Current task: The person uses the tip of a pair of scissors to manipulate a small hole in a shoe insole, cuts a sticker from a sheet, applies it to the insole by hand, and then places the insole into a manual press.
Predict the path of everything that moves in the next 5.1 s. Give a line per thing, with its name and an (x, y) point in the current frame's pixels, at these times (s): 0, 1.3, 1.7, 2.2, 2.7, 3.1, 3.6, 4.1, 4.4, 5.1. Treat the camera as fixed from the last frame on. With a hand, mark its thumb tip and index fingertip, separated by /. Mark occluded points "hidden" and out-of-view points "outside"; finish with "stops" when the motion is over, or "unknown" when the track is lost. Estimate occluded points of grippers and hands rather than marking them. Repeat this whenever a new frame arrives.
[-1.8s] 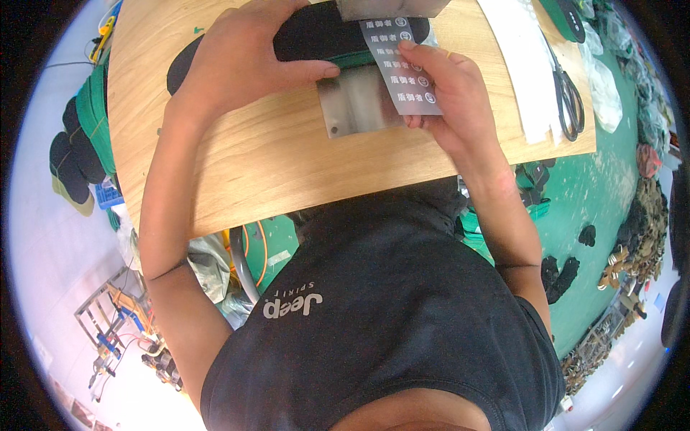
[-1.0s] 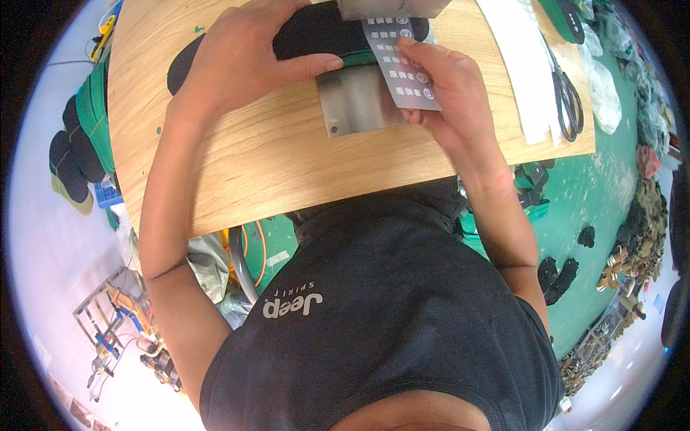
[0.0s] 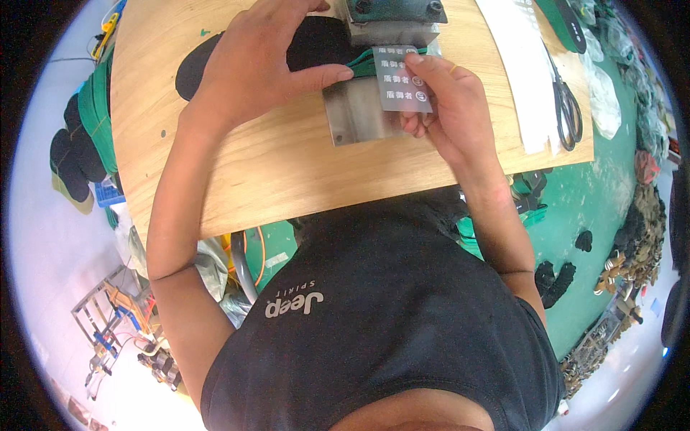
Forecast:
stack of black and green insoles: (318, 45) (325, 34) (326, 30) (315, 49) (309, 50) (311, 50) (316, 54) (324, 42) (320, 41) (311, 47)
short translucent sticker sheet: (401, 80) (397, 73) (376, 76) (409, 67) (408, 67) (406, 68) (403, 71) (401, 69) (431, 76) (400, 61)
left hand: (346, 57)/(322, 5) (334, 38)/(328, 11) (357, 44)/(333, 15) (265, 9)/(270, 8) outside outside outside (337, 73)/(317, 5) (332, 68)/(313, 7) (297, 4)/(300, 5)
right hand: (417, 54)/(405, 80) (409, 55)/(404, 84) (389, 57)/(379, 85) (425, 55)/(417, 84) (421, 54)/(415, 85) (418, 55)/(415, 87) (412, 50)/(409, 80) (419, 58)/(408, 80) (457, 70)/(442, 89) (415, 55)/(412, 81)

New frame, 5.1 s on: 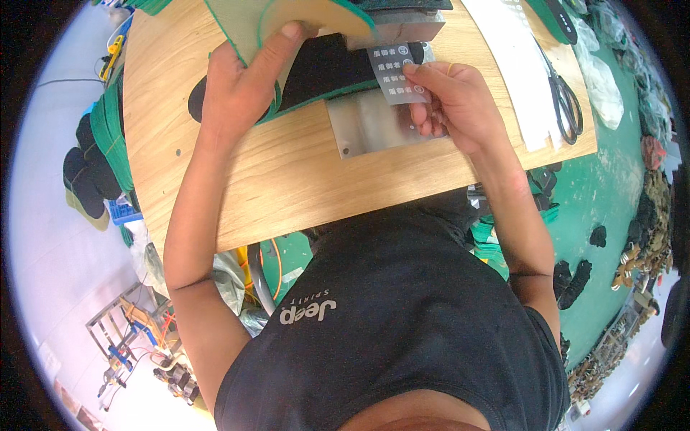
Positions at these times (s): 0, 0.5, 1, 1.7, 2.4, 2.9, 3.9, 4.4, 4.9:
short translucent sticker sheet: (397, 73) (396, 73) (391, 75) (388, 65) (384, 73) (398, 60) (390, 61) (395, 65) (387, 61)
left hand: (296, 28)/(299, 27) (275, 32)/(275, 33) (336, 88)/(320, 44) (253, 46)/(257, 42) (291, 63)/(284, 50) (328, 82)/(314, 41) (246, 52)/(235, 42) (310, 76)/(294, 47) (329, 88)/(307, 58)
right hand: (410, 66)/(410, 92) (409, 63)/(410, 89) (410, 72)/(408, 94) (410, 69)/(411, 91) (407, 68)/(410, 93) (427, 66)/(416, 82) (413, 66)/(415, 86) (412, 61)/(412, 79) (436, 89)/(437, 61)

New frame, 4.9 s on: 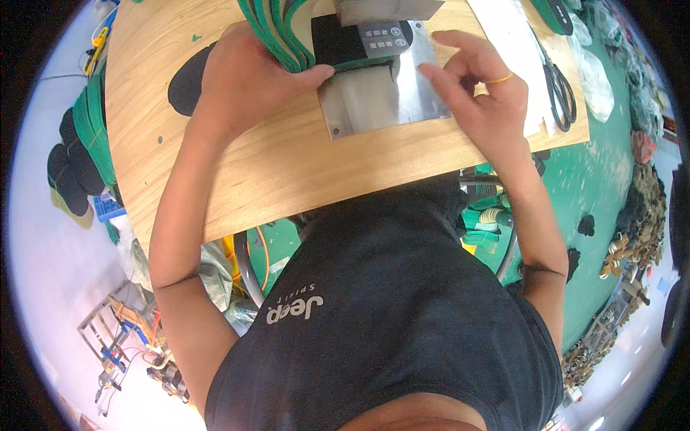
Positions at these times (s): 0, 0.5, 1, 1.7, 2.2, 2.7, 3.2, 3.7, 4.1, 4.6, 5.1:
stack of black and green insoles: (315, 45) (307, 45) (304, 47) (279, 60) (279, 55) (279, 56) (279, 54) (279, 54) (281, 55) (281, 58) (272, 58)
short translucent sticker sheet: (382, 39) (382, 30) (477, 52) (373, 41) (371, 37) (373, 36) (372, 34) (377, 31) stops
left hand: (319, 67)/(297, 37) (319, 75)/(301, 19) (271, 49)/(273, 15) (209, 36)/(211, 23) (212, 29)/(210, 12) (215, 29)/(213, 12) (216, 23)/(215, 13) (217, 26)/(215, 15) (215, 26)/(215, 15) (213, 28)/(211, 23) (230, 24)/(223, 10)
right hand: (432, 68)/(434, 40) (410, 44)/(408, 31) (524, 64)/(525, 58) (389, 75)/(390, 54) (392, 67)/(384, 43) (394, 68)/(385, 40) (394, 69)/(387, 38) (394, 89)/(389, 51) (396, 112)/(392, 85) (426, 128)/(418, 104) (442, 148)/(436, 109)

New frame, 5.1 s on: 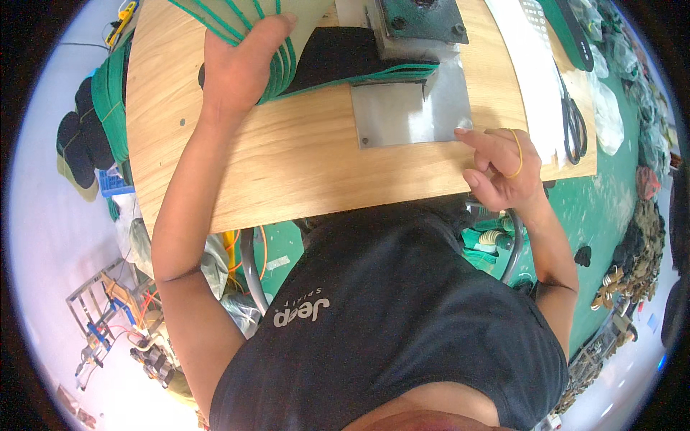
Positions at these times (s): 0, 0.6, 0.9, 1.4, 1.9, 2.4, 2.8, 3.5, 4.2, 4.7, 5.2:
stack of black and green insoles: (318, 60) (324, 67) (350, 57) (351, 70) stops
long translucent sticker strip: hidden hidden hidden (516, 49) (540, 102) (443, 150) (450, 172) (459, 181) (432, 187) stops
black scissors: (570, 114) (570, 114) (570, 114) (570, 114) (570, 114) (570, 114) (565, 111) (535, 149) (535, 183) (520, 177) (522, 180)
left hand: (275, 17)/(269, 1) (294, 18)/(289, 12) (334, 34)/outside (216, 35)/outside (468, 136)/(475, 95) (452, 78)/(471, 60) (453, 102)/(453, 102) (486, 124)/(483, 114) (453, 100)/(460, 100) (471, 121)/(473, 127) (470, 127)/(473, 131)
right hand: (462, 170)/(462, 133) (617, 136)/(605, 82) (550, 11)/(555, 13) outside (558, 62)/(538, 58) (469, 229)/(471, 223) (568, 118)/(573, 110) (490, 160)/(511, 136) (516, 231)/(520, 181) (515, 236)/(508, 182) (525, 237)/(504, 186)

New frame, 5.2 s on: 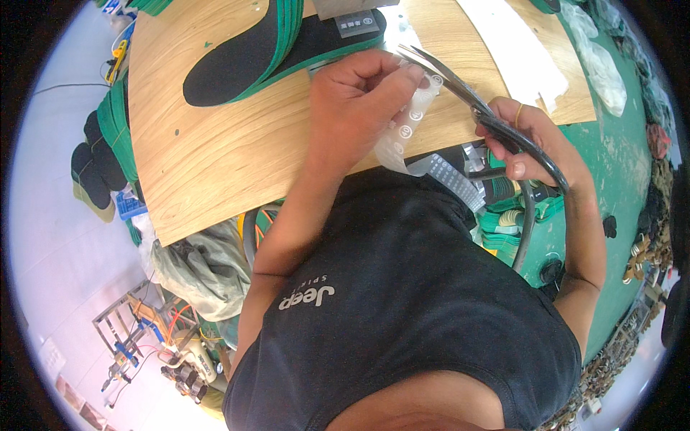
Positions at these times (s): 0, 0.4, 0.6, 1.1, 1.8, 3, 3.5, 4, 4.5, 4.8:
stack of black and green insoles: (272, 56) (272, 56) (272, 56) (272, 56) (272, 56) (283, 44) (244, 58) (248, 55) stops
long translucent sticker strip: (394, 148) (395, 150) (401, 154) (433, 162) (442, 148) (362, 146) (364, 99) (371, 93) (383, 95) (380, 95)
black scissors: (491, 116) (490, 119) (487, 125) (500, 150) (521, 32) stops
left hand: (415, 74)/(421, 78) (417, 74)/(424, 82) (427, 80)/(431, 89) (455, 103)/(454, 111) (444, 131)/(451, 119) (286, 69)/(278, 12) (206, 51)/(204, 30) (233, 29)/(230, 20) (238, 32)/(236, 26) (242, 33)/(238, 28)
right hand: (507, 174)/(484, 136) (495, 174)/(496, 142) (489, 180)/(492, 142) (495, 188)/(506, 166) (480, 107)/(489, 68) (375, 150)/(376, 153) (362, 76)/(361, 92) (366, 55)/(365, 74) (380, 52)/(382, 67) (373, 50)/(378, 68)

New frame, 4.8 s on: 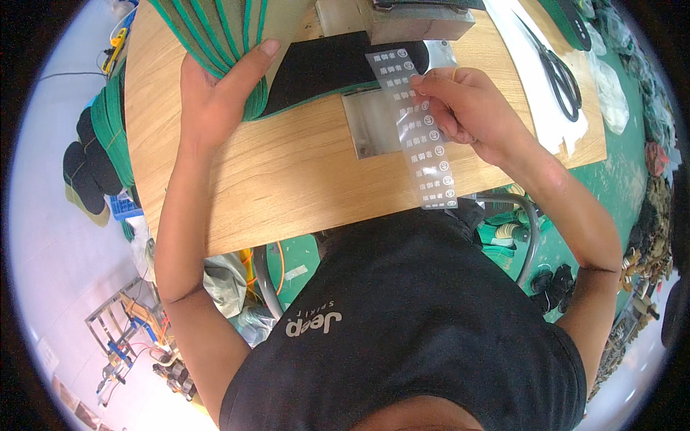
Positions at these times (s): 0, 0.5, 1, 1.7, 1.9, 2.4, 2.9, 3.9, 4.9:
stack of black and green insoles: (285, 73) (285, 70) (288, 78) (287, 79) (286, 79) (287, 78) (287, 78) (312, 63) (327, 62)
left hand: (270, 42)/(263, 34) (271, 45)/(262, 30) (274, 51)/(260, 30) (267, 56)/(256, 37) (268, 54)/(259, 36) (269, 54)/(258, 40) (269, 57)/(252, 40) (317, 86)/(296, 53) (326, 95)/(307, 49)

